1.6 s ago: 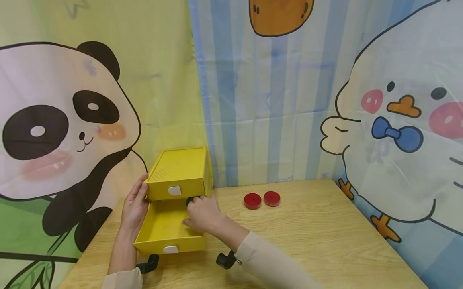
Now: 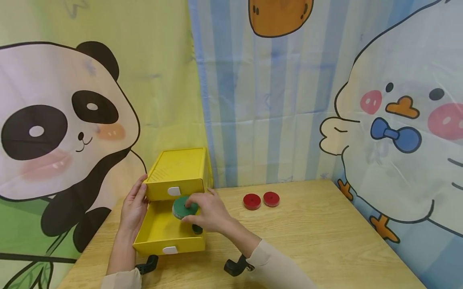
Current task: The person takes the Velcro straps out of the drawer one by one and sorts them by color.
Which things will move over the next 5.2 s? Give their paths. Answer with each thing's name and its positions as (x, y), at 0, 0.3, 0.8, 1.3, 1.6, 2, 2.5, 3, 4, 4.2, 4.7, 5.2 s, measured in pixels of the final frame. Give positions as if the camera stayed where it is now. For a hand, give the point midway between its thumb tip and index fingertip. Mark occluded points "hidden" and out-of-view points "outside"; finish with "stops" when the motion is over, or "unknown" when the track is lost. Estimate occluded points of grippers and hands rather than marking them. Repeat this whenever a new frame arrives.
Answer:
large green Velcro roll: (184, 208) (196, 204) (216, 201) (239, 200) (251, 201) (254, 209) (255, 216) stops
right hand: (181, 216) (193, 213) (212, 211) (235, 207) (249, 209) (253, 217) (255, 223) (253, 224) (207, 207) (200, 210) (195, 221) (190, 227)

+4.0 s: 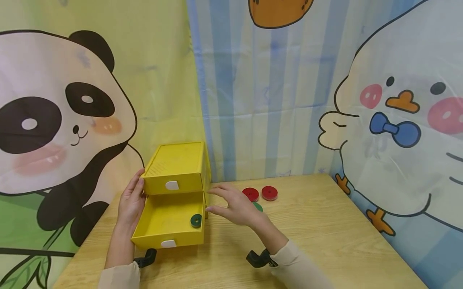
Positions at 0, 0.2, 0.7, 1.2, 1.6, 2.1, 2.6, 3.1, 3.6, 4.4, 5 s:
small green Velcro roll: (196, 220) (196, 220) (196, 220) (196, 220) (196, 220) (194, 221) (195, 209) (227, 196) (244, 195) (269, 208) (273, 208)
right hand: (205, 202) (199, 205) (193, 216) (188, 222) (193, 225) (193, 222) (192, 216) (221, 204) (239, 202) (268, 212) (271, 210)

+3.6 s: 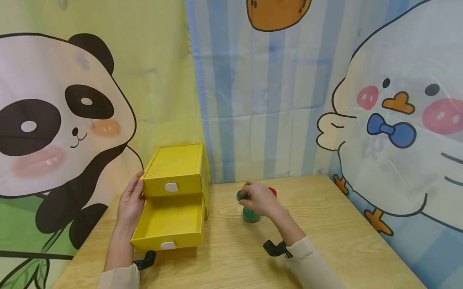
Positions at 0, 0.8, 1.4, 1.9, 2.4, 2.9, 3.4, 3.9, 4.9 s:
small green Velcro roll: (242, 196) (268, 209) (271, 209) stops
right hand: (238, 203) (267, 213) (270, 211) (268, 208) (233, 193) (209, 191) (178, 215) (165, 247) (170, 237)

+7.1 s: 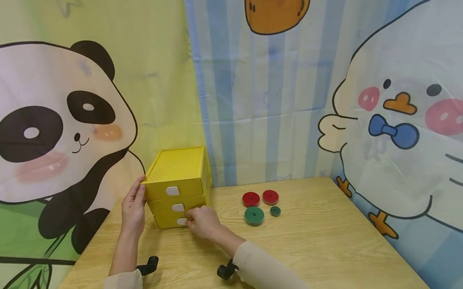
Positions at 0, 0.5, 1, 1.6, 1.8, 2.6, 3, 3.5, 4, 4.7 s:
yellow bottom drawer: (179, 221) (180, 222) (179, 227) (177, 238) stops
large black Velcro roll: hidden hidden hidden (197, 215) (197, 215) hidden hidden (186, 229) (187, 229) (191, 220)
right hand: (183, 222) (181, 224) (180, 238) (177, 262) (175, 263) (178, 230) (178, 228) (177, 236) (184, 237) (187, 229)

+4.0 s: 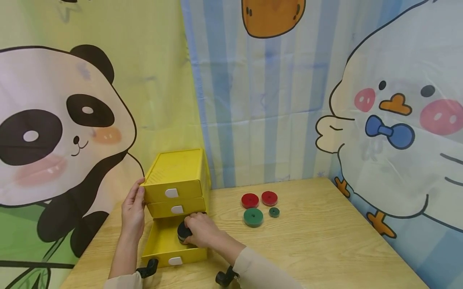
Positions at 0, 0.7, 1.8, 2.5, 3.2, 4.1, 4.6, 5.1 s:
large black Velcro roll: (186, 230) (190, 221) (236, 205) (263, 209) (279, 227) stops
right hand: (183, 239) (186, 230) (232, 213) (264, 218) (279, 232) (250, 202) (226, 197) (211, 201)

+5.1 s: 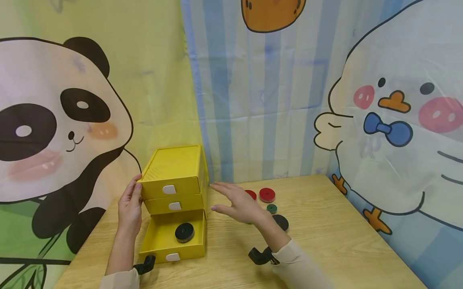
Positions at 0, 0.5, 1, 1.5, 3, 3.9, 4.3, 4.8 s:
medium black Velcro roll: (184, 232) (184, 232) (184, 232) (184, 232) (197, 214) (227, 214) (235, 215) (242, 220)
right hand: (209, 198) (191, 214) (182, 224) (183, 233) (193, 223) (223, 223) (233, 223) (240, 227)

